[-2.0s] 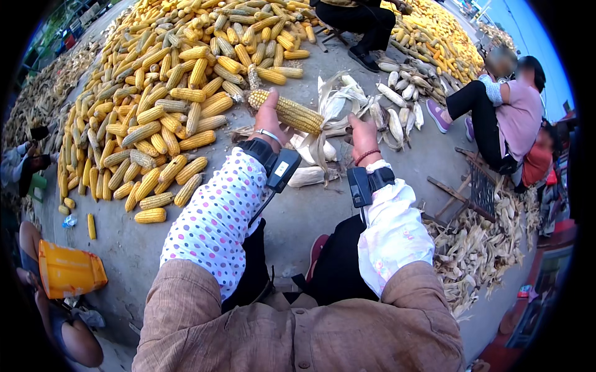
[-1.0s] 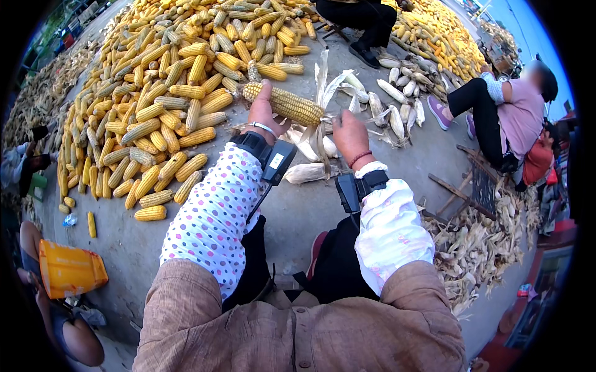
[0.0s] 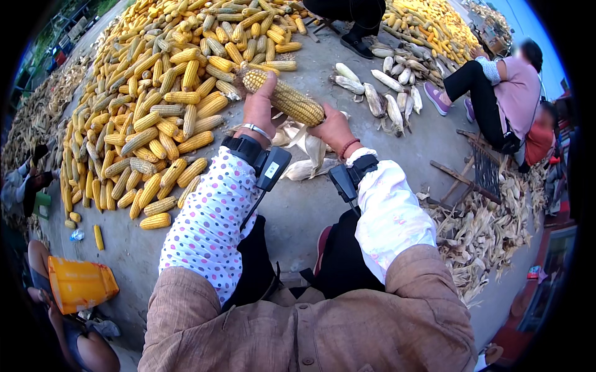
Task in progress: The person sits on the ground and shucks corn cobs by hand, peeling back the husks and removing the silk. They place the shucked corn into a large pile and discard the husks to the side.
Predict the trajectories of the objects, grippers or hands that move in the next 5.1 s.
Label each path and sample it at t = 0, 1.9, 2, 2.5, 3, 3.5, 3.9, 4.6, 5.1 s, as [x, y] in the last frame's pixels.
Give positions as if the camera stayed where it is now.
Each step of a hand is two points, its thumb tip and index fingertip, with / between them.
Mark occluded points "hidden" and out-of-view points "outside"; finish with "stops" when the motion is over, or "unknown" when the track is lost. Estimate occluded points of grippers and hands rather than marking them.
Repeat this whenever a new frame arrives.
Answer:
bare yellow corn cob: [284, 97] [273, 97] [273, 96] [274, 96] [280, 88] [286, 95] [289, 107] [295, 121] [304, 145]
bunch of pale corn husk leaves: [312, 139] [304, 153] [304, 153] [304, 156] [304, 170] [303, 165] [314, 138] [319, 136] [348, 140]
left hand: [270, 73]/[277, 83] [255, 73]/[285, 83] [255, 73]/[285, 84] [256, 72]/[288, 82] [266, 71]/[297, 81] [294, 79]/[302, 88] [299, 99]/[299, 112] [298, 109]/[308, 126] [313, 155]/[314, 139]
right hand: [310, 129]/[315, 105] [283, 133]/[293, 127] [285, 133]/[293, 129] [284, 133]/[293, 126] [284, 137]/[285, 136] [282, 143]/[285, 136] [306, 143]/[305, 142] [312, 100]/[314, 87] [368, 90]/[356, 88]

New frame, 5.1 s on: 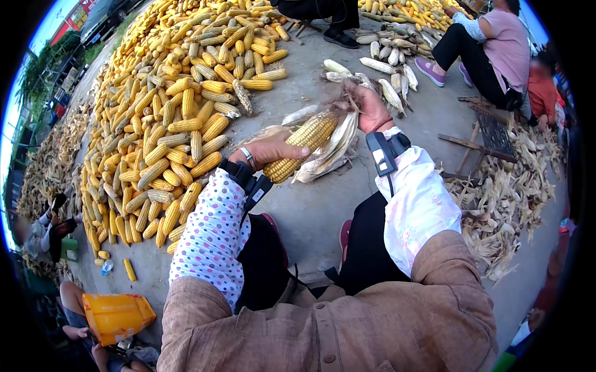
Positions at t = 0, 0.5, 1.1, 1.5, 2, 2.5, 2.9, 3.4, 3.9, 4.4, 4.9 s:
bare yellow corn cob: [301, 146] [321, 145] [260, 130] [250, 123] [242, 119] [246, 121] [252, 119] [287, 127] hidden hidden hidden
bunch of pale corn husk leaves: [343, 132] [359, 140] [443, 126] hidden hidden hidden hidden hidden hidden hidden hidden
left hand: [310, 153]/[310, 139] [318, 167]/[305, 141] [270, 139]/[248, 133] [246, 116]/[250, 122] [234, 105]/[247, 105] [230, 109]/[244, 110] [245, 104]/[259, 105] [286, 115]/[294, 120] [286, 130]/[268, 115] [277, 132]/[259, 117] [275, 135]/[260, 121]
right hand: [350, 80]/[339, 81] [347, 94]/[346, 97] [439, 108]/[439, 102] [486, 236]/[490, 234] [486, 260]/[493, 250] [499, 242]/[501, 239] [465, 182]/[463, 173] [297, 129]/[292, 127] [299, 173]/[298, 177] [290, 131]/[288, 137] [309, 177]/[311, 180]

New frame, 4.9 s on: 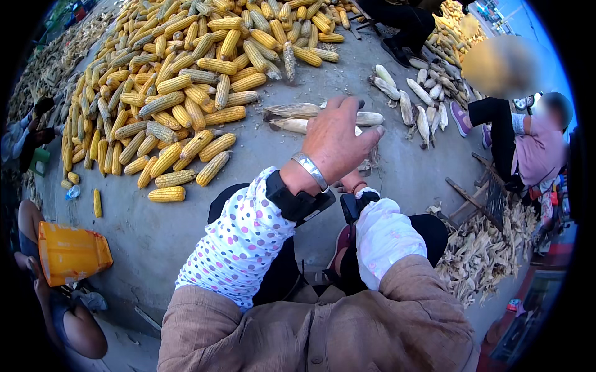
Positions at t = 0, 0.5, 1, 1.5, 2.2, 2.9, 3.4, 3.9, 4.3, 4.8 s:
corn ear in grey-brown husk: [347, 168] [347, 168] [347, 168] [346, 164] [347, 170] [381, 145] [377, 131] [409, 142] [413, 145] [405, 142]
left hand: [375, 130]/[355, 105] [342, 106]/[320, 86] [353, 118]/[332, 96] [373, 118]/[344, 103] [367, 136]/[352, 117] [364, 104]/[345, 104] [360, 96]/[353, 98] [374, 107]/[369, 109] [376, 107]/[372, 108] [366, 101]/[364, 104]
right hand: [331, 170]/[331, 174] [334, 185]/[336, 183] [340, 167]/[337, 177] [333, 158]/[342, 172] [337, 166]/[337, 169] [358, 152]/[375, 130] [372, 127]/[373, 121] [385, 114]/[380, 112] [392, 113]/[384, 113] [382, 117]/[379, 117]

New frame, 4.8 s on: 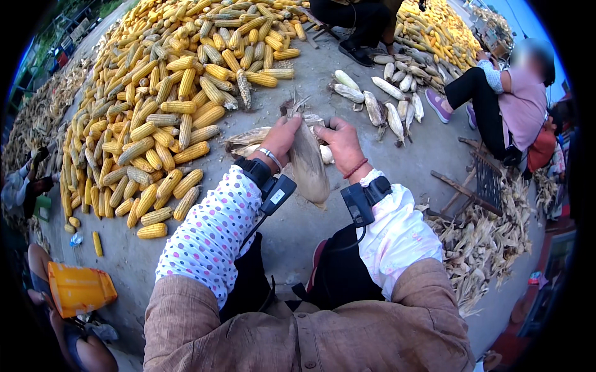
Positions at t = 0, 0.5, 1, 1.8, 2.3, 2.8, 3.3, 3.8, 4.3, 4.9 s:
corn ear in grey-brown husk: [306, 158] [307, 156] [286, 140] [290, 132] [295, 135] [296, 136] [289, 140] [268, 125] [276, 126] [294, 137]
left hand: [299, 115]/[301, 118] [296, 111]/[302, 118] [251, 108]/[264, 112] [280, 109]/[286, 114] [287, 109]/[291, 114] [287, 111]/[292, 115] [274, 108]/[280, 114] [228, 101]/[240, 104] [257, 104]/[265, 105] [295, 116]/[297, 114]
right hand: [316, 128]/[316, 128] [308, 130]/[308, 126] [340, 119]/[339, 120] [289, 128]/[296, 114] [291, 131]/[302, 120] [290, 134]/[302, 127] [295, 132]/[302, 129] [340, 157]/[341, 151] [294, 133]/[297, 120] [299, 127]/[306, 123]

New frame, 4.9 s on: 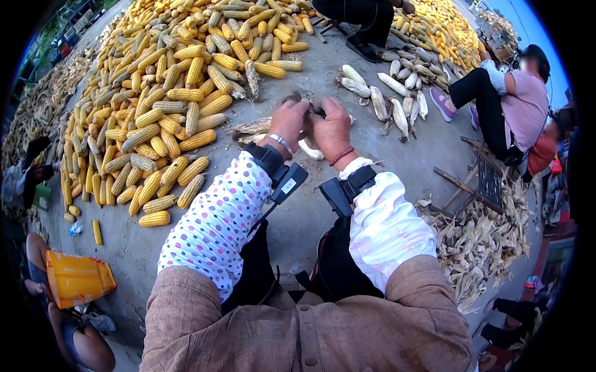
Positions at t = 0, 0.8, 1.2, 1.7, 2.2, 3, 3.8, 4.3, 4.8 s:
corn ear in grey-brown husk: [306, 124] [304, 129] [304, 126] [308, 122] [340, 108] [330, 125] [315, 142] stops
left hand: [308, 103]/[308, 102] [311, 110]/[310, 103] [303, 99]/[305, 96] [276, 104]/[270, 107] [233, 118]/[230, 121] [341, 115]/[332, 105] [321, 107]/[323, 116] [319, 106]/[322, 117] [320, 98]/[327, 109]
right hand: [311, 114]/[319, 111] [316, 116]/[319, 113] [322, 110]/[326, 108] [338, 100]/[339, 99] [386, 94]/[385, 92] [346, 107]/[347, 105] [328, 110]/[328, 108] [331, 109]/[330, 106] [326, 111]/[327, 111]

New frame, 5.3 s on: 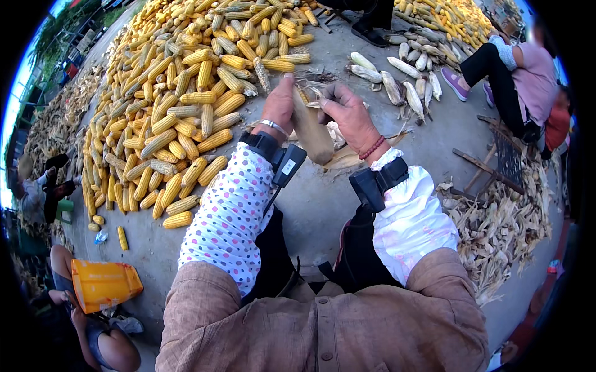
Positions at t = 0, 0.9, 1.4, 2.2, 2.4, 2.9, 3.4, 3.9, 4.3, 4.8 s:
corn ear in grey-brown husk: [310, 128] [256, 106] [266, 107] [308, 120] [306, 121] [303, 121] [301, 122] [307, 121] [275, 116] [248, 110]
left hand: [287, 74]/[303, 83] [209, 91]/[229, 86] [228, 75]/[241, 76] [295, 77]/[304, 83] [293, 78]/[302, 83] [287, 78]/[295, 82] [292, 81]/[298, 88] [297, 81]/[304, 86] [241, 79]/[256, 79] [205, 90]/[223, 85]
right hand: [323, 101]/[321, 100] [361, 102]/[362, 102] [331, 106]/[332, 94] [315, 96]/[313, 94] [315, 95]/[314, 97] [310, 97]/[308, 94] [308, 98]/[307, 94] [322, 92]/[319, 87] [326, 100]/[329, 98] [339, 109]/[344, 104]

